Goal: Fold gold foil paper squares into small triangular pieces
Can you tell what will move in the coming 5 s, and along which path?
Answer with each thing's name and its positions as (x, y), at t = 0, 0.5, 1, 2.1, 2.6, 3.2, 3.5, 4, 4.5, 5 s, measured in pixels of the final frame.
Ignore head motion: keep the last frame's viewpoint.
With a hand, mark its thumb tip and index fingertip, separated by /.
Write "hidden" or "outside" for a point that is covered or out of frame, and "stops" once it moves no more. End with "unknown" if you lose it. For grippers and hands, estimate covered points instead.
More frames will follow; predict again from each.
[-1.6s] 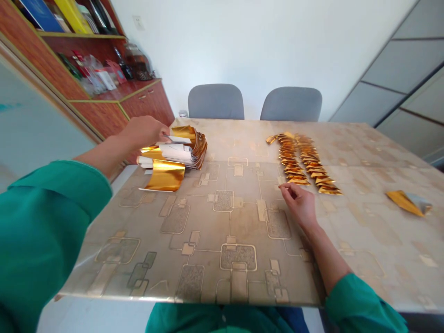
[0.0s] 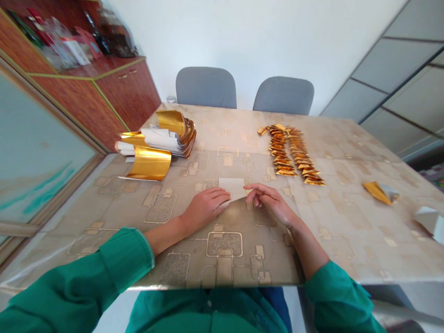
gold foil paper square with white back: (234, 190) (235, 203) (235, 198) (232, 199) stops
left hand: (227, 204)/(232, 200) (230, 212)/(231, 195) (232, 225)/(239, 204) (236, 234)/(241, 207) (236, 233)/(241, 208) (235, 230)/(241, 207) (233, 232)/(239, 207) (216, 229)/(229, 211) (214, 227)/(224, 210) (222, 210)/(223, 210)
right hand: (256, 198)/(243, 191) (242, 201)/(248, 208) (241, 201)/(240, 195) (241, 193)/(245, 198) (243, 192)/(244, 192) (245, 199)/(245, 202) (243, 207)/(245, 210) (245, 205)/(245, 210) (237, 219)/(232, 216) (241, 208)/(236, 210)

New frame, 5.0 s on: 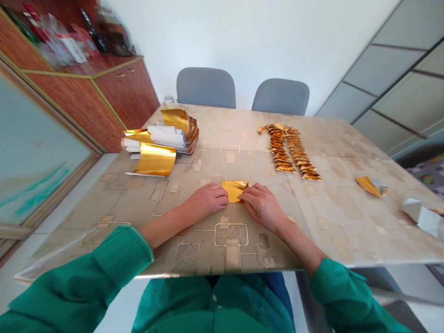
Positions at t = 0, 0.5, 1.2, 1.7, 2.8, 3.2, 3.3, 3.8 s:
left hand: (227, 204)/(227, 204) (229, 203)/(227, 201) (219, 198)/(220, 200) (228, 197)/(227, 198) (233, 208)/(237, 199) (232, 210)/(237, 199) (232, 210)/(237, 199) (231, 206)/(236, 192)
right hand: (245, 201)/(240, 203) (234, 200)/(236, 203) (239, 199)/(240, 205) (241, 196)/(241, 200) (240, 193)/(242, 194) stops

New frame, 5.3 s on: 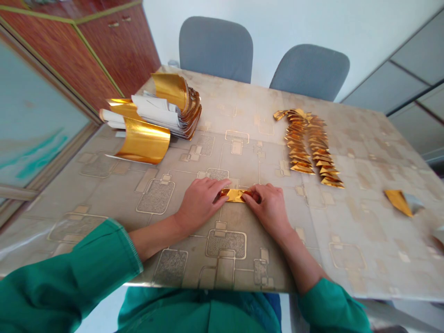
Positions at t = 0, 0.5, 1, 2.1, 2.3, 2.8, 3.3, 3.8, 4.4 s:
left hand: (226, 196)/(230, 183) (226, 195)/(228, 180) (226, 195)/(230, 183) (235, 232)/(240, 204) (234, 231)/(240, 204) (235, 229)/(240, 203) (222, 222)/(227, 203) (223, 221)/(226, 202) (233, 196)/(225, 196)
right hand: (243, 195)/(247, 198) (244, 194)/(249, 197) (244, 194)/(248, 197) (246, 193)/(248, 192) (248, 191)/(248, 189) (247, 215)/(241, 202) (246, 212)/(241, 203) (240, 214)/(240, 193) (241, 195)/(247, 196)

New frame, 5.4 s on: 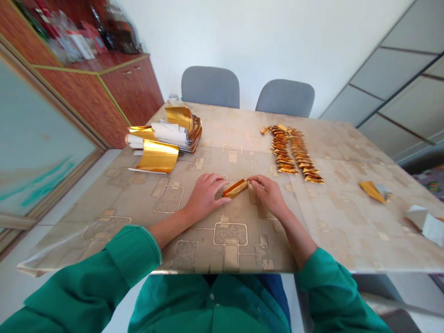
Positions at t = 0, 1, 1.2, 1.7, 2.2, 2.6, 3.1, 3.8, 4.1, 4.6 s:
left hand: (228, 197)/(229, 186) (228, 201)/(226, 199) (226, 199)/(229, 184) (228, 201)/(231, 181) (227, 203)/(231, 187) (230, 205)/(230, 195) (227, 200)/(231, 193) (232, 203)/(230, 203) (231, 199)/(228, 202) (227, 198)/(224, 198)
right hand: (252, 182)/(247, 183) (245, 194)/(243, 198) (242, 192)/(241, 195) (242, 193)/(241, 195) (240, 199)/(237, 196) (241, 200)/(238, 198) (240, 196)/(238, 200) (241, 195)/(239, 194) (243, 203)/(245, 200) (244, 197)/(245, 202)

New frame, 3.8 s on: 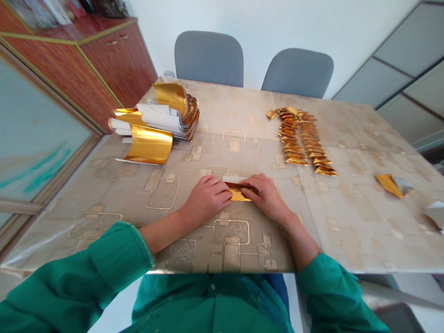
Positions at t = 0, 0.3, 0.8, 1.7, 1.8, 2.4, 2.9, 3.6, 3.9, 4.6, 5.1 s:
left hand: (234, 198)/(231, 197) (232, 194)/(229, 196) (227, 192)/(224, 192) (227, 189)/(219, 191) (226, 188)/(219, 191) (226, 187)/(219, 191) (239, 207)/(242, 192) (237, 216)/(240, 195) (237, 214)/(240, 193) (223, 208)/(228, 192) (232, 207)/(234, 190)
right hand: (243, 189)/(241, 187) (245, 198)/(247, 195) (246, 191)/(248, 196) (245, 188)/(252, 195) (244, 188)/(252, 195) (245, 186)/(253, 195) (245, 187)/(253, 194) (247, 188)/(248, 188) (245, 201)/(242, 193) (238, 203)/(243, 188) (244, 202)/(248, 192)

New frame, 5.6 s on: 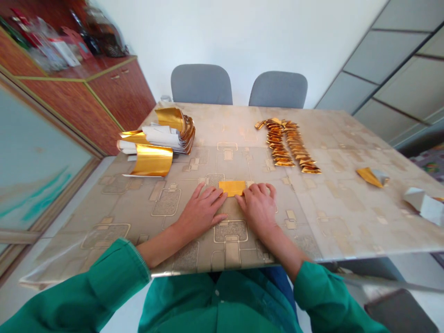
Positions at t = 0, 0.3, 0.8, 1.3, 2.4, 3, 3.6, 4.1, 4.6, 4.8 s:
gold foil paper square with white back: (232, 188) (232, 188) (232, 188) (232, 187) (233, 188) (232, 188) (232, 189) (232, 191) (232, 195) (233, 198)
left hand: (226, 214)/(228, 196) (229, 215)/(228, 197) (228, 215)/(227, 195) (229, 213)/(228, 193) (220, 197)/(221, 186) (230, 198)/(225, 186) (227, 198)/(227, 183) (225, 202)/(226, 195) (217, 201)/(226, 199) (218, 201)/(229, 197)
right hand: (239, 194)/(245, 197) (236, 192)/(244, 192) (245, 192)/(246, 191) (243, 191)/(242, 193) (246, 189)/(245, 189) (244, 182)/(240, 179) (246, 187)/(247, 188) (243, 196)/(235, 195) (242, 202)/(234, 200) (244, 204)/(234, 201)

